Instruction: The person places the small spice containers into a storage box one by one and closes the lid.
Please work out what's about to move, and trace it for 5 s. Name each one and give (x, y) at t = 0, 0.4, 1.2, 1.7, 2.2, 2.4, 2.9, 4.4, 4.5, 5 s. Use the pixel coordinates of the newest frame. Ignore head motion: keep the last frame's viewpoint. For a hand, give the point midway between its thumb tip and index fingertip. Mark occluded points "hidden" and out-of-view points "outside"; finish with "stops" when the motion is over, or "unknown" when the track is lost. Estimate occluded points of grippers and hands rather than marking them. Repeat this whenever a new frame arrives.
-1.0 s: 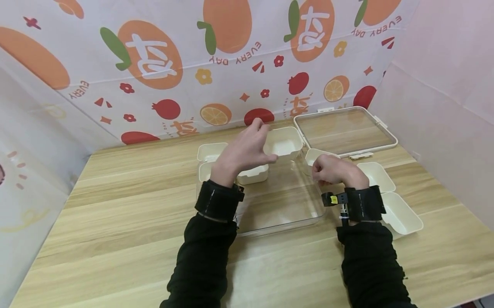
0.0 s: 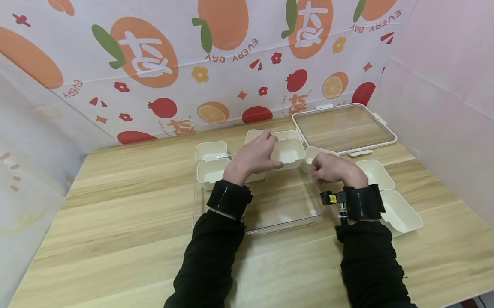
small cream spice container: (289, 153) (286, 157) (283, 162) (284, 162) (284, 162) (284, 161) (284, 161) (279, 162) stops
left hand: (267, 153) (265, 156) (262, 162) (263, 162) (261, 162) (261, 162) (262, 162) (267, 153) (265, 152) (222, 142)

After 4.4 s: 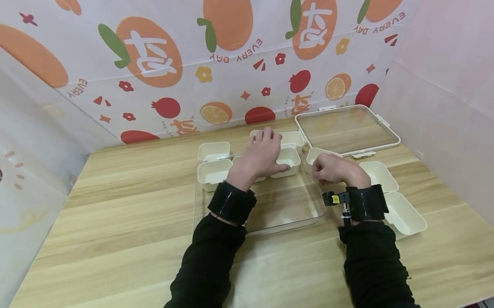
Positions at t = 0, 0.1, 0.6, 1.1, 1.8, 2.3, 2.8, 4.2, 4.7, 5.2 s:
small cream spice container: (214, 151) (214, 151) (214, 151) (214, 151) (214, 151) (214, 151) (214, 151) (195, 156) (191, 157) (190, 158)
left hand: (271, 154) (269, 152) (226, 141) (201, 142) (182, 142) (179, 147) (186, 159) (176, 161) (173, 168) (170, 169)

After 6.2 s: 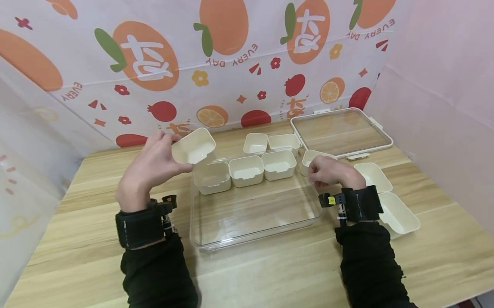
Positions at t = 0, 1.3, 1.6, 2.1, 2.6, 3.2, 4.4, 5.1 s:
small cream spice container: (194, 147) (226, 192) (222, 194) (221, 195) stops
left hand: (171, 155) (198, 200) (192, 201) stops

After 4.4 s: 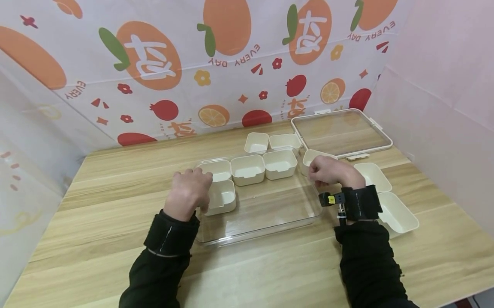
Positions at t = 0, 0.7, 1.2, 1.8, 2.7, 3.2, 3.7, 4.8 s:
left hand: (191, 199) (191, 200) (189, 202) (198, 188) (181, 171) stops
right hand: (300, 180) (302, 180) (302, 180) (301, 180) (300, 180) (319, 158) (315, 161) (312, 164)

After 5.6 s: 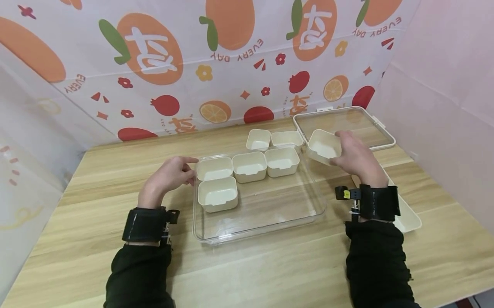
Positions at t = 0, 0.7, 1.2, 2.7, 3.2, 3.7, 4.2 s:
small cream spice container: (324, 146) (315, 146) (300, 150) (257, 187) (258, 190) (257, 189) (253, 188)
right hand: (321, 149) (310, 148) (295, 151) (251, 184) stops

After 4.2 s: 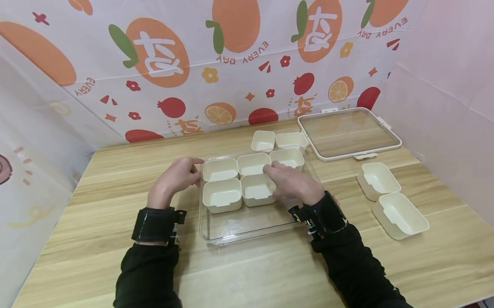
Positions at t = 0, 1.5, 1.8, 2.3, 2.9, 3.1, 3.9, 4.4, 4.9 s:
right hand: (256, 185) (263, 190) (269, 179) (313, 158) (334, 161) (347, 162) (360, 172) (357, 178) (358, 174)

